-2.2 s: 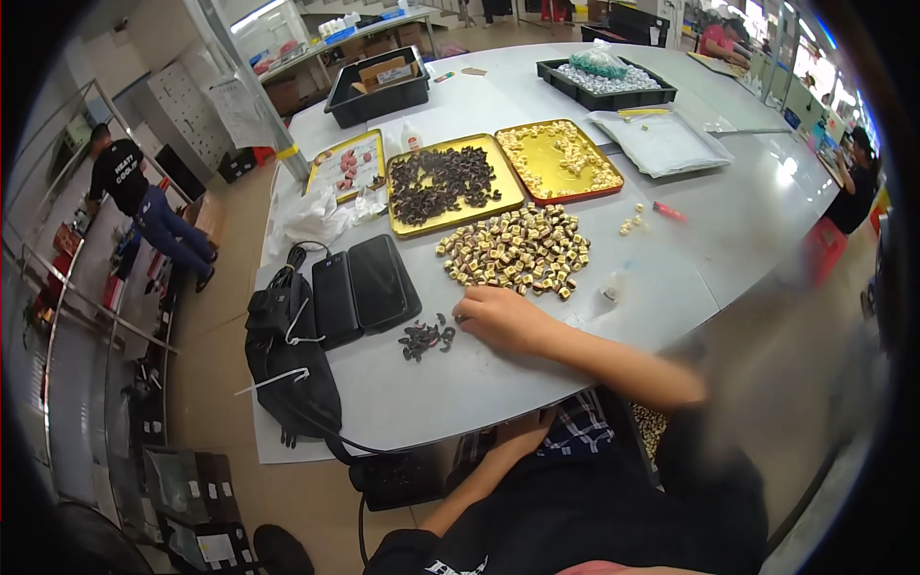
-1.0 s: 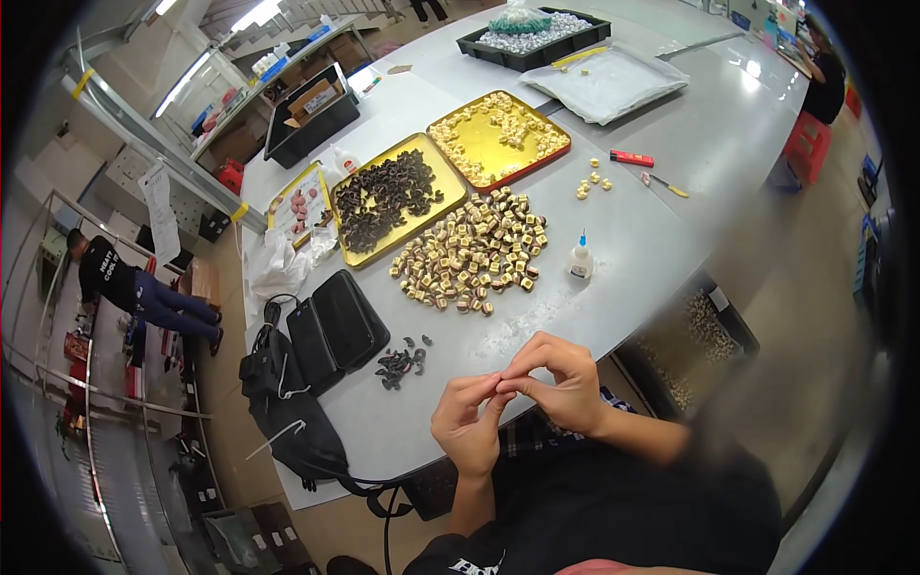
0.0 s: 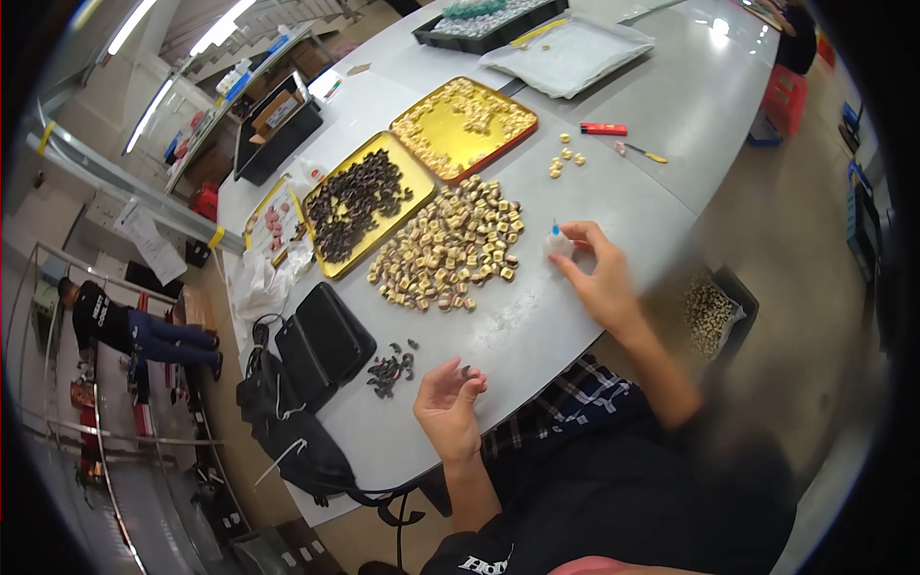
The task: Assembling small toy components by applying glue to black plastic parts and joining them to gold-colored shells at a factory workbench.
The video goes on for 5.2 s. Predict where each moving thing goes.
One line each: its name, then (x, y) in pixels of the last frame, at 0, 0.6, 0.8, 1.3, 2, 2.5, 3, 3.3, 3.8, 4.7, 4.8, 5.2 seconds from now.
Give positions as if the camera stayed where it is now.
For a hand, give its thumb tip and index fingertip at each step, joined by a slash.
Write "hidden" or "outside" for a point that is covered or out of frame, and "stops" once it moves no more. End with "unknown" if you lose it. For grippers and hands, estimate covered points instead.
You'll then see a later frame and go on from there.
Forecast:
white glue bottle with blue nozzle: (558, 246) (535, 272) (533, 277) (533, 302) (527, 311) (530, 309) (532, 308) (534, 307) (535, 301) (569, 247) stops
small curved black plastic part: (469, 372) (474, 375) (475, 376) (482, 377) (486, 379) (486, 380) (486, 380) (487, 381) (481, 379) (478, 373) (475, 373) (489, 368)
small gold-colored shell: (579, 160) (579, 160) (579, 160) (579, 160) (579, 160) (579, 160) (579, 160) (579, 160) (579, 160) (579, 160) (579, 160) (575, 198)
left hand: (477, 376)/(460, 365) (486, 379)/(469, 369) (488, 381)/(470, 370) (497, 383)/(477, 368) (505, 387)/(481, 370) (505, 387)/(482, 372) (505, 389)/(482, 373) (507, 390)/(483, 372) (501, 388)/(478, 372) (492, 379)/(476, 367) (490, 379)/(474, 365) (497, 374)/(483, 361)
right hand: (556, 263)/(565, 227) (541, 266)/(526, 252) (553, 255)/(526, 254) (550, 277)/(522, 282) (541, 290)/(515, 292) (543, 292)/(519, 293) (543, 293)/(522, 294) (547, 293)/(524, 292) (551, 284)/(527, 284) (570, 257)/(576, 231) (572, 261)/(579, 231) (583, 159)/(590, 148)

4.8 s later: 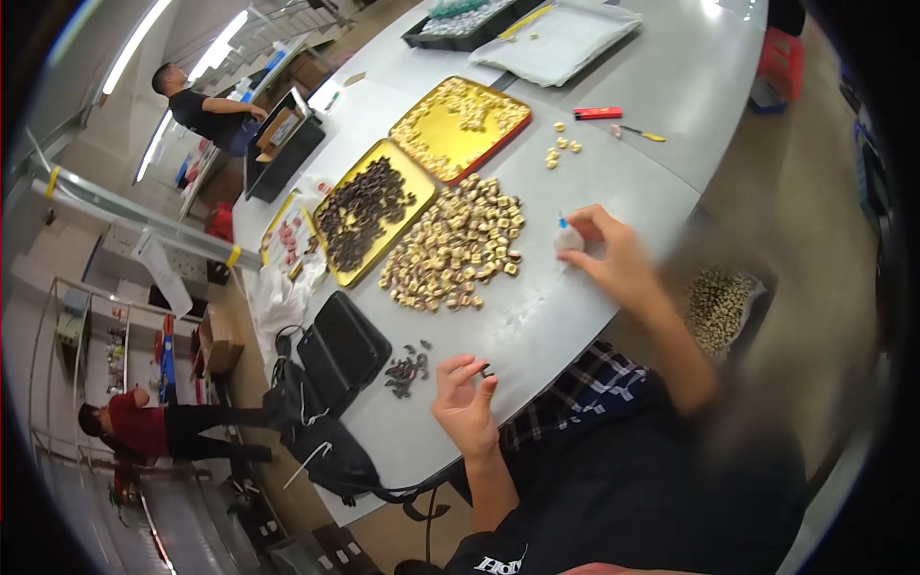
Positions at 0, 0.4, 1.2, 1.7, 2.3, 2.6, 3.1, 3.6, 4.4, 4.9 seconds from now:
small curved black plastic part: (486, 371) (499, 366) (490, 369) (492, 374) (485, 375) (487, 378) (492, 365) (513, 322) hidden hidden
small gold-colored shell: (575, 147) (572, 189) (555, 314) (505, 352) (495, 364) (497, 372) (499, 362) (517, 315) hidden hidden
left hand: (501, 376)/(485, 364) (508, 371)/(493, 359) (509, 375)/(490, 362) (508, 379)/(488, 366) (501, 379)/(478, 368) (504, 383)/(482, 369) (507, 372)/(484, 358) (459, 385)/(456, 370) (412, 433)/(408, 419) (437, 422)/(428, 408)
right hand: (575, 254)/(579, 222) (577, 148)/(584, 136) (564, 324)/(558, 299) (513, 355)/(509, 341) (499, 365)/(494, 354) (502, 369)/(496, 361) (500, 363)/(486, 356) (520, 317)/(504, 315) (492, 320)/(485, 321) (454, 245)/(442, 237)

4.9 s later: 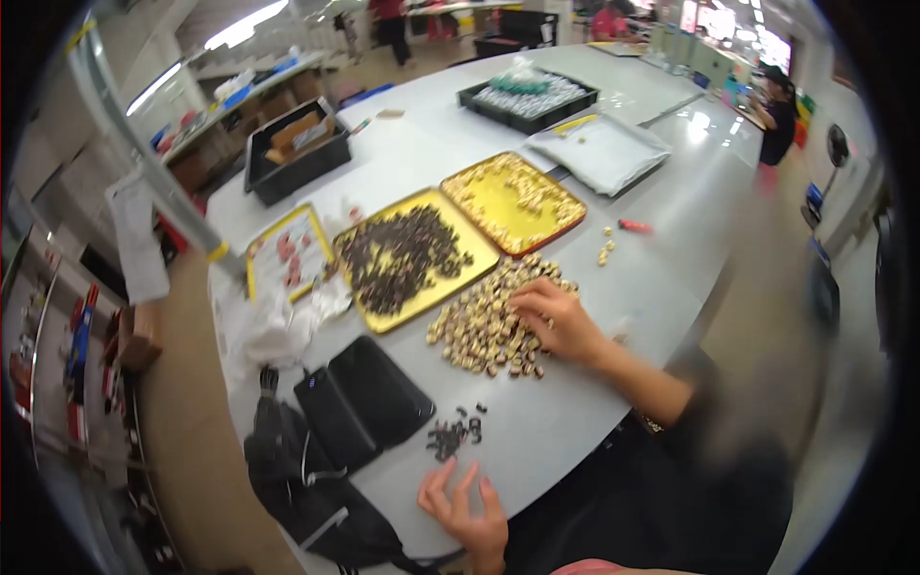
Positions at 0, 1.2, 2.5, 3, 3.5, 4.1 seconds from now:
white glue bottle with blue nozzle: (630, 332) (630, 332) (630, 332) (619, 332) (615, 350) (621, 342)
left hand: (480, 486)/(473, 472) (461, 483)/(456, 472) (544, 441)/(547, 427) (624, 484)/(703, 449) (692, 468)/(690, 484) (680, 440)/(682, 418)
right hand: (523, 315)/(516, 306) (612, 350)/(617, 349) (613, 337)/(610, 316) (611, 332)/(606, 309) (606, 338)/(603, 319) (612, 333)/(610, 317)

